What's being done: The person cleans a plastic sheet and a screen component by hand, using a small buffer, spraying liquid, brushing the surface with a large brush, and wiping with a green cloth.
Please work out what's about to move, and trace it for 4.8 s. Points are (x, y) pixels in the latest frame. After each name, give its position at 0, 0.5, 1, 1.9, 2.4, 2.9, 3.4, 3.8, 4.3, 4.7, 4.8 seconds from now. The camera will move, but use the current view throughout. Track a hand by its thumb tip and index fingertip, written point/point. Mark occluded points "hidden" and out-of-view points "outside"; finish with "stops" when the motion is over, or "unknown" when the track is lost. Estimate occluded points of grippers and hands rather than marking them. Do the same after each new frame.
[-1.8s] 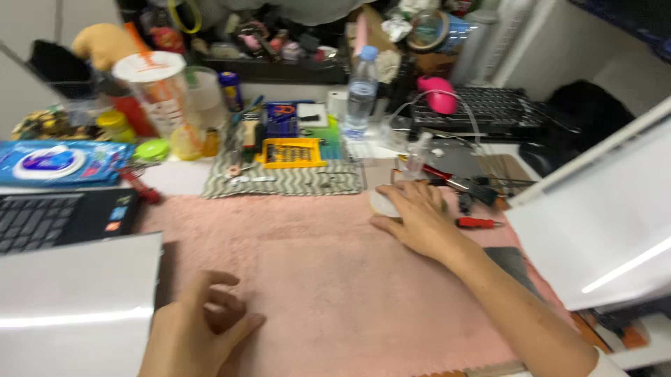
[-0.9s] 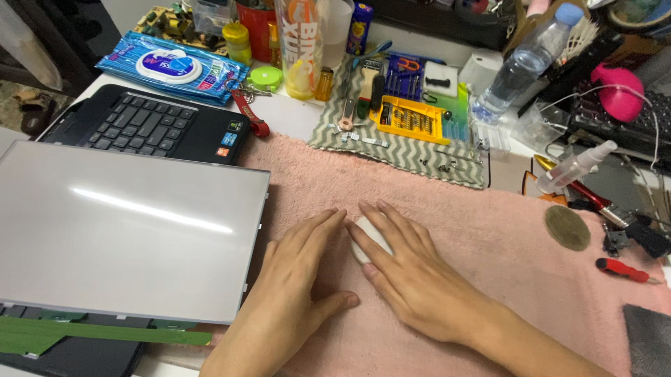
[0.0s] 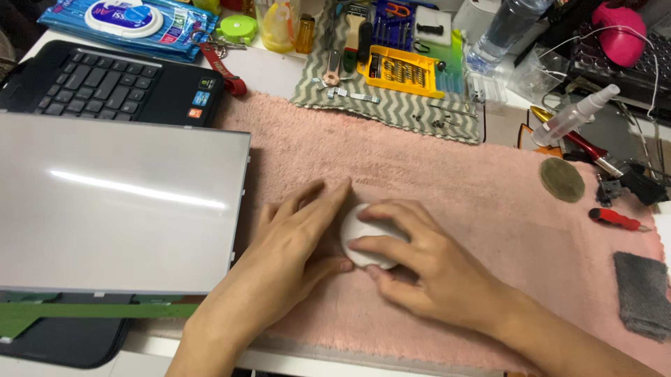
round white buffer pad with yellow sponge: (372, 237) (376, 253) (355, 318) outside (391, 337) (415, 261) (393, 231) (410, 241) (458, 235) (450, 264) (427, 276)
left hand: (347, 266)/(348, 184) (351, 235)/(366, 217) (312, 241)/(356, 210) (335, 236)/(356, 212) (345, 231)/(355, 213) (348, 238)/(359, 212) (337, 244)/(344, 196) (337, 245)/(341, 195) (344, 241)/(358, 220) (362, 256)/(359, 225) (362, 255)/(359, 227)
right hand: (368, 268)/(351, 247) (369, 285)/(355, 264) (348, 361)/(331, 335) outside (391, 372)/(375, 357) (408, 298)/(409, 281) (396, 258)/(381, 246) (415, 276)/(395, 259) (455, 263)/(440, 245) (442, 298)/(435, 290) (419, 311)/(414, 295)

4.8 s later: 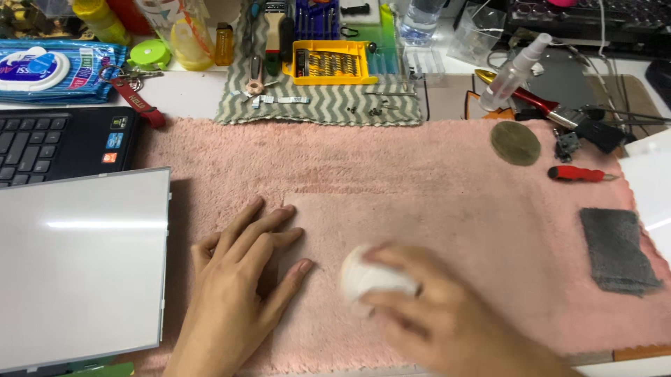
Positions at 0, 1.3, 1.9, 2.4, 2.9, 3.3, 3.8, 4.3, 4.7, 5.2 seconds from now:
round white buffer pad with yellow sponge: (377, 280) (424, 307) (408, 212) (442, 242) (480, 256) (488, 293) (479, 293) (496, 313) (486, 277) (498, 222)
left hand: (308, 270)/(303, 240) (334, 291)/(303, 245) (336, 295)/(301, 250) (333, 291)/(301, 237) (331, 291)/(299, 241) (327, 291)/(298, 243) (329, 294)/(299, 246) (326, 280)/(292, 241) (330, 273)/(297, 239) (336, 280)/(299, 241)
right hand: (373, 318)/(366, 303) (430, 340)/(421, 340) (408, 247)/(383, 220) (450, 273)/(430, 261) (476, 288)/(461, 271) (485, 315)/(472, 310) (467, 328)/(459, 309) (492, 341)/(481, 332) (483, 301)/(475, 296) (492, 253)/(477, 232)

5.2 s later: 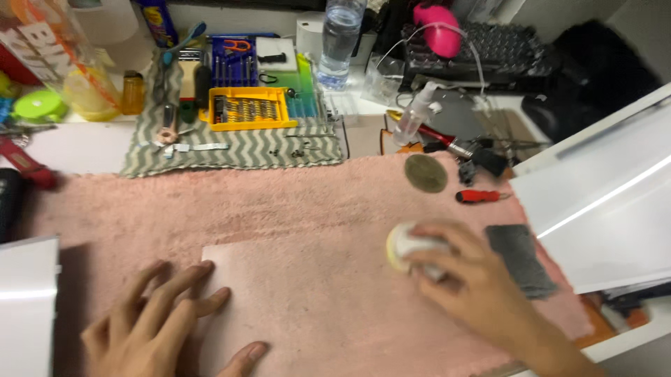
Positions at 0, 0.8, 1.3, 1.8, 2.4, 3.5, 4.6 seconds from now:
round white buffer pad with yellow sponge: (416, 249) (436, 236) (415, 294) (448, 342) (481, 299) (440, 234) (378, 264)
left hand: (267, 335)/(222, 298) (255, 333)/(216, 294) (258, 350)/(219, 301) (255, 348)/(213, 301) (165, 326)/(172, 303) (220, 330)/(180, 281) (179, 321)/(204, 286)
right hand: (415, 280)/(399, 261) (429, 265)/(423, 249) (410, 326)/(413, 320) (457, 375)/(449, 370) (484, 330)/(465, 300) (442, 256)/(420, 220) (386, 292)/(357, 259)

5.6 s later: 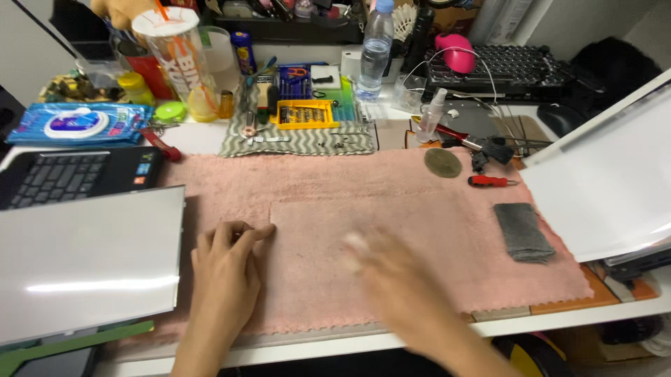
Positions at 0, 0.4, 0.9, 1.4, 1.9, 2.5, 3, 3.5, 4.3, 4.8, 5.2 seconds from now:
round white buffer pad with yellow sponge: (359, 251) (335, 260) (346, 275) (444, 282) (500, 273) (562, 232) (430, 212) (313, 238) (283, 266) (424, 228) (317, 285)
clear plastic sheet: (375, 262) (375, 262) (375, 262) (375, 262) (375, 262) (358, 217) (376, 260) (363, 253) stops
left hand: (244, 252)/(269, 230) (238, 253)/(265, 232) (242, 250)/(269, 230) (251, 246)/(267, 232) (268, 236)/(239, 215) (252, 262)/(253, 253) (264, 293)/(277, 285) (267, 296)/(271, 290) (263, 291)/(263, 286) (266, 289)/(262, 292) (262, 293)/(257, 292)
right hand: (363, 274)/(341, 250) (350, 289)/(316, 264) (383, 323)/(328, 276) (439, 304)/(417, 284) (495, 282)/(479, 249) (598, 238)/(579, 213) (436, 234)/(428, 198) (339, 266)/(292, 241) (292, 296)/(257, 265) (424, 249)/(404, 220) (315, 314)/(293, 281)

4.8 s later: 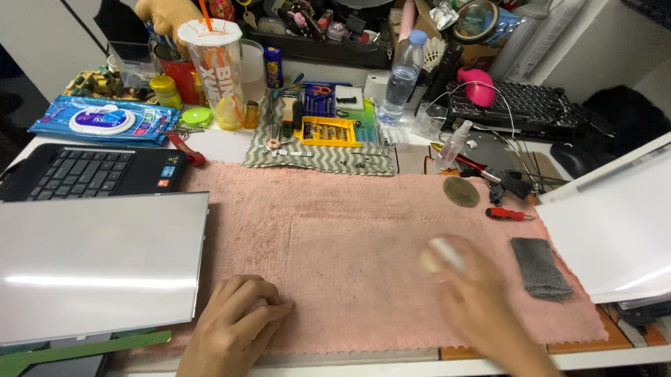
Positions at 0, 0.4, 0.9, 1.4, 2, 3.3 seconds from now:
round white buffer pad with yellow sponge: (443, 258) (336, 307) (400, 299) (466, 308) (489, 243) hidden
clear plastic sheet: (398, 285) (398, 285) (398, 285) (398, 285) (398, 285) (427, 298)
left hand: (287, 307)/(283, 310) (283, 311)/(278, 310) (287, 311)/(281, 312) (275, 319)/(280, 314) (250, 291)/(253, 292) (285, 273)/(280, 261)
right hand: (442, 279)/(424, 247) (333, 337)/(311, 300) (408, 329)/(387, 287) (467, 337)/(444, 302) (474, 260)/(470, 224) (565, 243)/(486, 215)

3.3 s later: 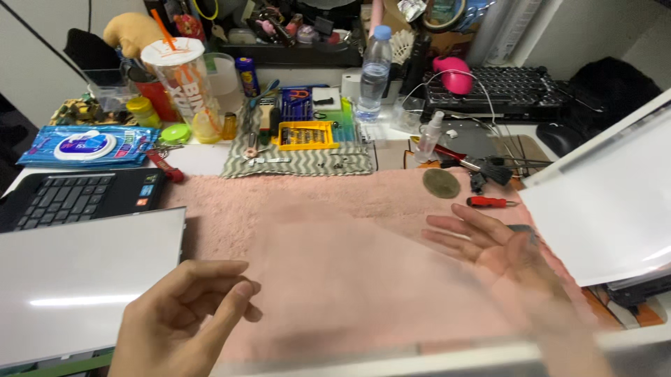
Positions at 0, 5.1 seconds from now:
clear plastic sheet: (393, 298) outside
right hand: (527, 233)/(455, 209) outside

